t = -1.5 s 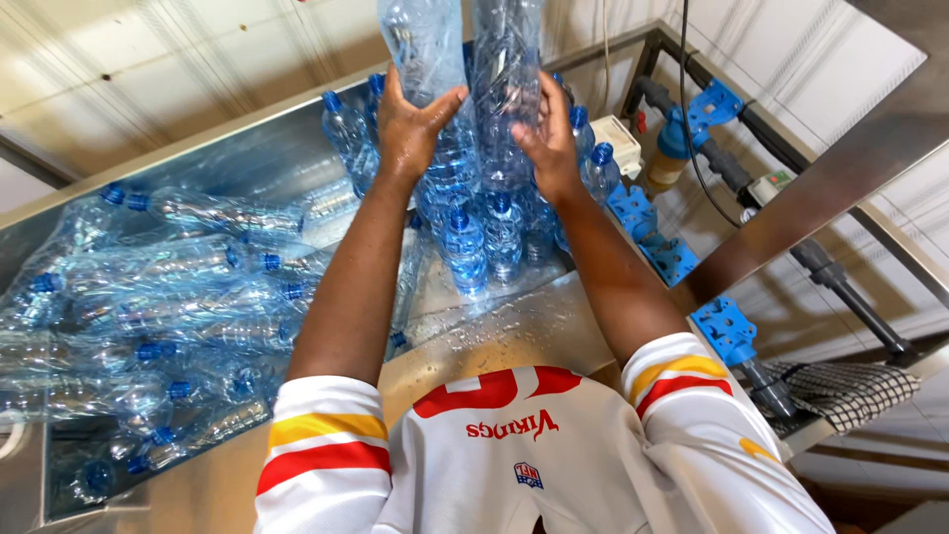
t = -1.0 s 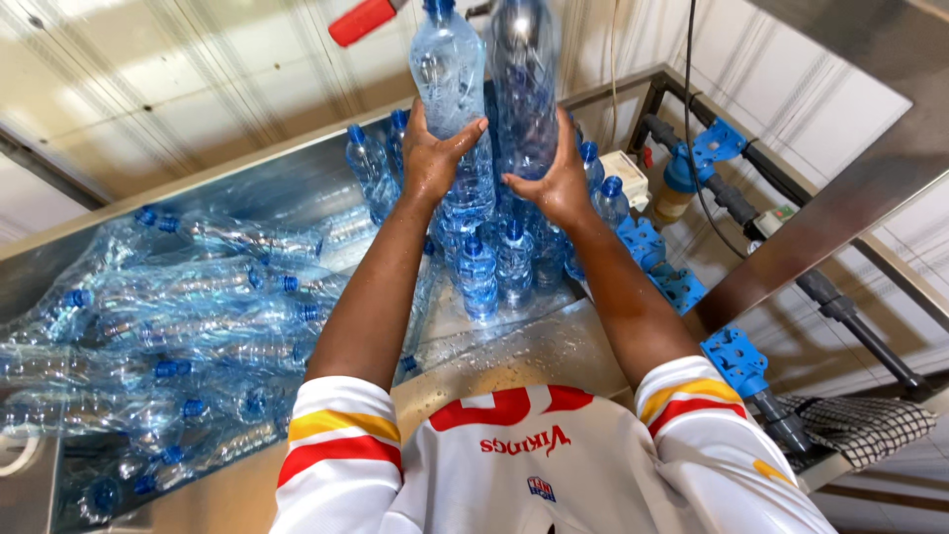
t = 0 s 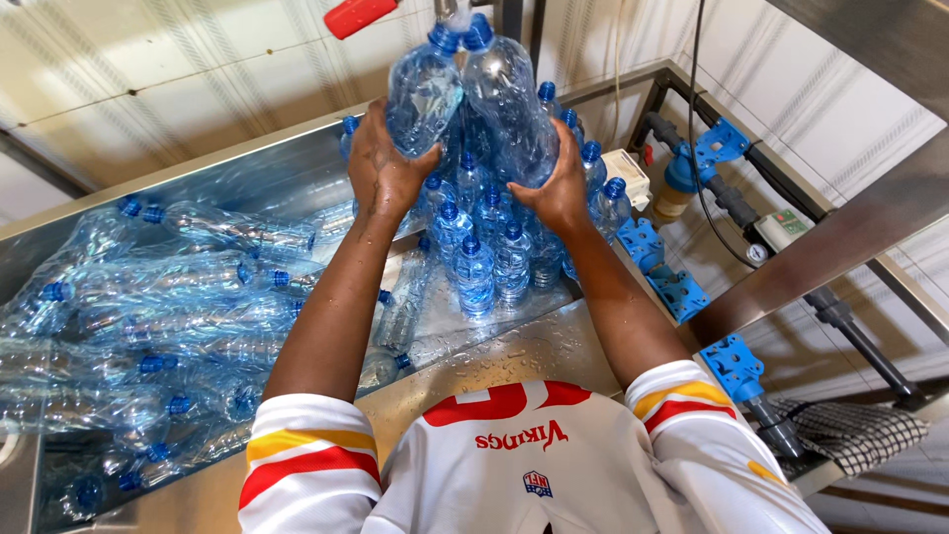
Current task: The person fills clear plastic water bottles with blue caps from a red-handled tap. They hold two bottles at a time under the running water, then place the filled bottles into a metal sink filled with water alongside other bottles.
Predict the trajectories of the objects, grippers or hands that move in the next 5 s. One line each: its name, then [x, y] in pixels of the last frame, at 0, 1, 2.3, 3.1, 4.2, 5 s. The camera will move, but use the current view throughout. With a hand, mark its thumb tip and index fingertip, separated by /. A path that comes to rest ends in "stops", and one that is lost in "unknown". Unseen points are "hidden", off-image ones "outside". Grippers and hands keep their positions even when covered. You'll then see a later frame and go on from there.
clear plastic bottle with blue neck: [423, 96] [360, 188] [357, 230] stops
clear plastic bottle with blue neck: [510, 107] [489, 129] [484, 142] [481, 151] [472, 136] [469, 138]
clear plastic bottle with blue neck: [403, 304] [403, 304] [403, 304] [416, 320] [436, 348] [436, 348]
left hand: [449, 146]/[383, 85] [414, 210]/[354, 187] [415, 268]/[349, 253] [426, 357]/[404, 314] [499, 196]/[455, 148] [486, 199]/[468, 182]
right hand: [505, 190]/[550, 113] [454, 225]/[482, 160] [453, 223]/[476, 151] [514, 145]/[515, 153] [449, 212]/[467, 152] [463, 207]/[474, 145]

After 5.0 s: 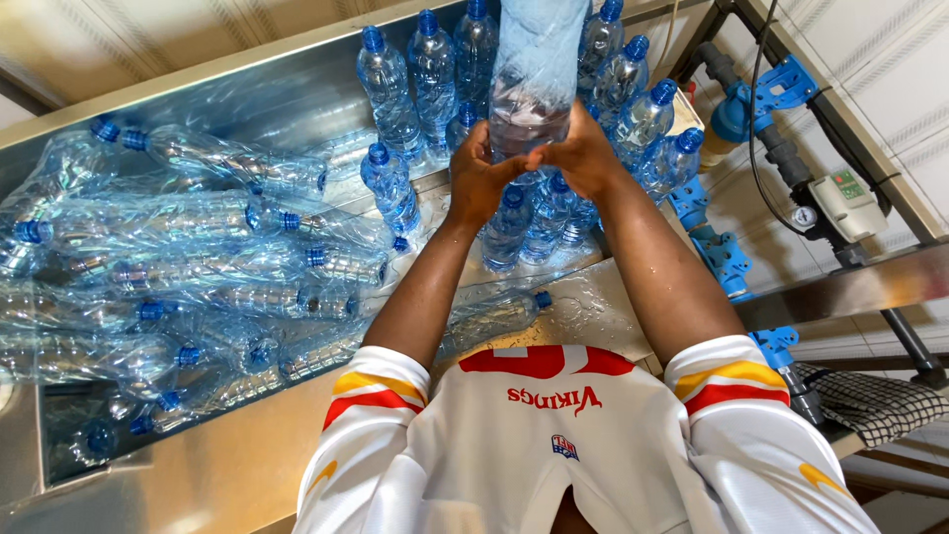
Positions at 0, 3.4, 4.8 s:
clear plastic bottle with blue neck: [534, 71] [528, 45] [597, 294]
right hand: [521, 161]/[531, 79] [511, 169]/[540, 99] [571, 307]/[593, 257]

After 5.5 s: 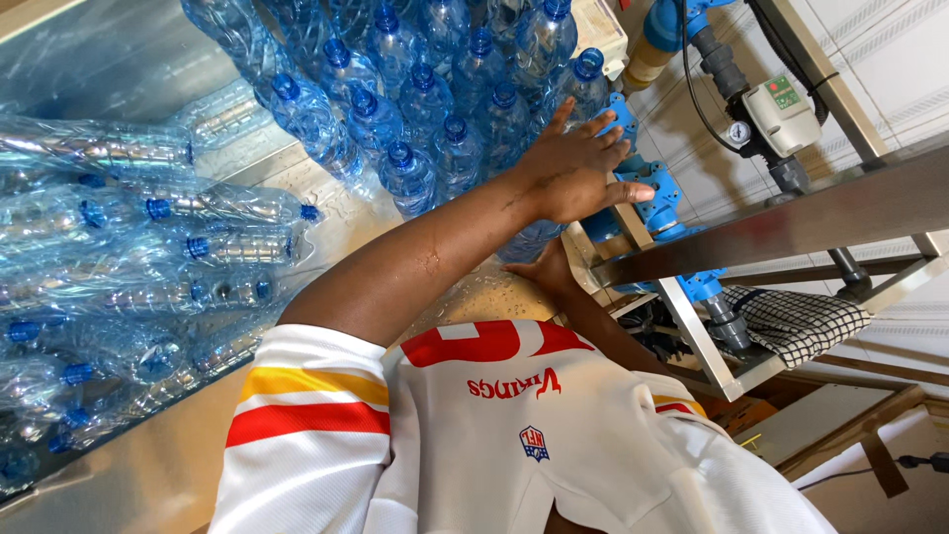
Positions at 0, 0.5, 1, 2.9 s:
clear plastic bottle with blue neck: [531, 237] [535, 198] outside hidden
left hand: [663, 199]/[633, 147] [548, 133]/[566, 62] outside unknown
right hand: [486, 273]/[540, 206] [494, 259]/[518, 194] [383, 91]/outside [459, 286]/[437, 246]

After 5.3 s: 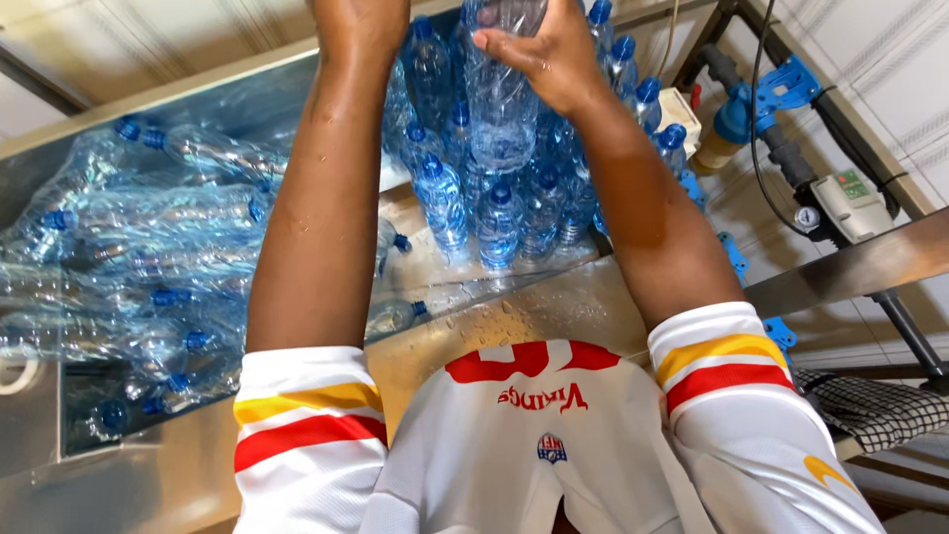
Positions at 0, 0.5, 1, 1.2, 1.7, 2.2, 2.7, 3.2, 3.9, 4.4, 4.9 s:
clear plastic bottle with blue neck: [503, 82] [505, 68] [499, 80] [518, 79] [518, 64] [541, 45] [545, 50] [521, 54] [519, 71] [510, 71] [510, 72]
clear plastic bottle with blue neck: [220, 154] [220, 154] [220, 154] [220, 154] [220, 154] [220, 154] [207, 137] [282, 112] [523, 118] [584, 84] [616, 88]
right hand: [461, 35]/outside [465, 33]/outside [462, 52]/outside [478, 62]/outside [481, 104]/outside [496, 106]/[576, 15] [504, 113]/[577, 23] [482, 123]/[536, 27] [566, 214]/[544, 85] [583, 164]/[550, 71] [571, 158]/[597, 85]

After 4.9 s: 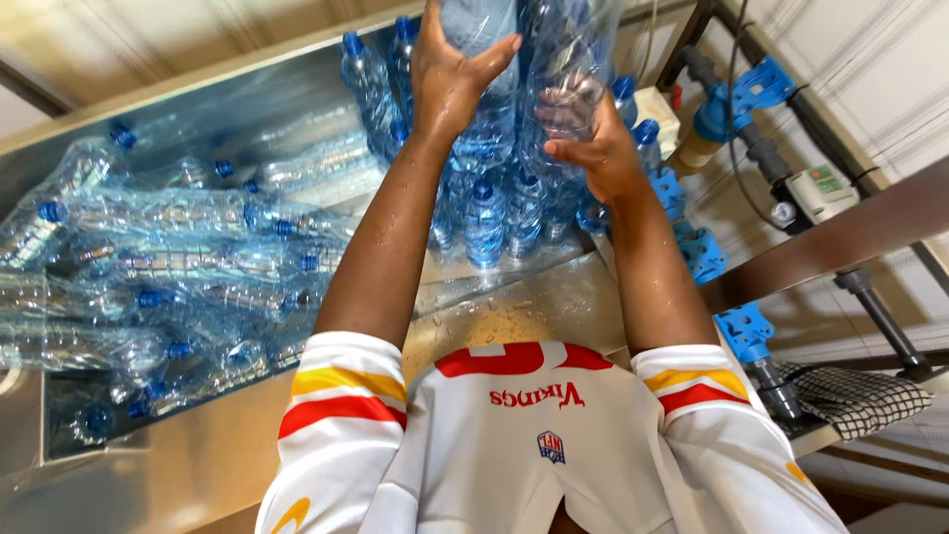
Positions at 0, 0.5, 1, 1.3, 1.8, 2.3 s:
clear plastic bottle with blue neck: [480, 67] [479, 52] [477, 43] [484, 61] [479, 30] outside
clear plastic bottle with blue neck: [569, 74] [585, 78] [592, 72] [608, 84] [592, 47] outside
right hand: [542, 150]/[568, 80] [528, 145]/[595, 51] [544, 131]/[600, 45] [547, 120]/[625, 40] [535, 102]/[606, 5] [525, 97]/outside

